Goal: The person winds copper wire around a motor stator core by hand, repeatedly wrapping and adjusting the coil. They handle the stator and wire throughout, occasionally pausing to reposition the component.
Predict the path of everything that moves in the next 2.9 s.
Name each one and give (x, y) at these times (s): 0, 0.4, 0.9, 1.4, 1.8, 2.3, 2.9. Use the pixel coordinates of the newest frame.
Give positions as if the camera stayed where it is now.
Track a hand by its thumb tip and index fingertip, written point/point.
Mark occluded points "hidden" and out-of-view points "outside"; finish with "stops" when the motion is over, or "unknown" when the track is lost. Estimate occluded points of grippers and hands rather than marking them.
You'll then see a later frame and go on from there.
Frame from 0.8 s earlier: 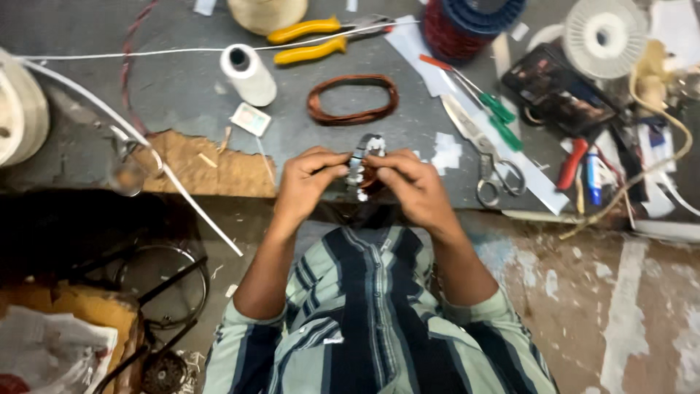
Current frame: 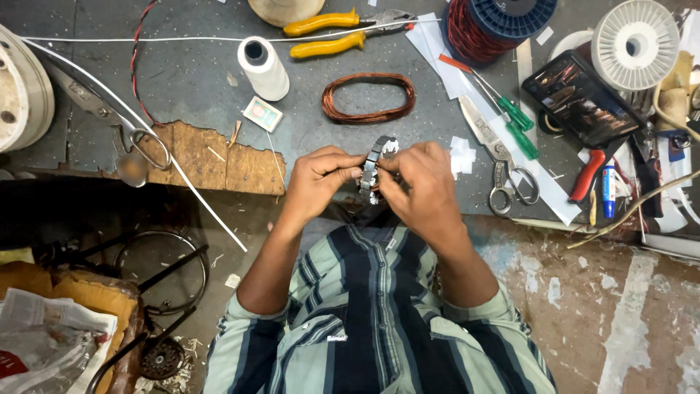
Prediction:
small white insulation paper piece: hidden (440, 171) (436, 164) (415, 186) (396, 206) hidden hidden
left hand: (358, 173)/(362, 157) (363, 173)/(368, 157) (319, 183)/(322, 171) (396, 226)/(403, 213) (387, 214)/(394, 195) (361, 166)/(361, 153) (365, 158)/(371, 147)
right hand: (382, 173)/(386, 165) (387, 170)/(390, 165) (418, 194)/(432, 170) (412, 218)/(409, 211) (408, 215)/(407, 202) (405, 167)/(407, 158) (390, 162)/(391, 153)

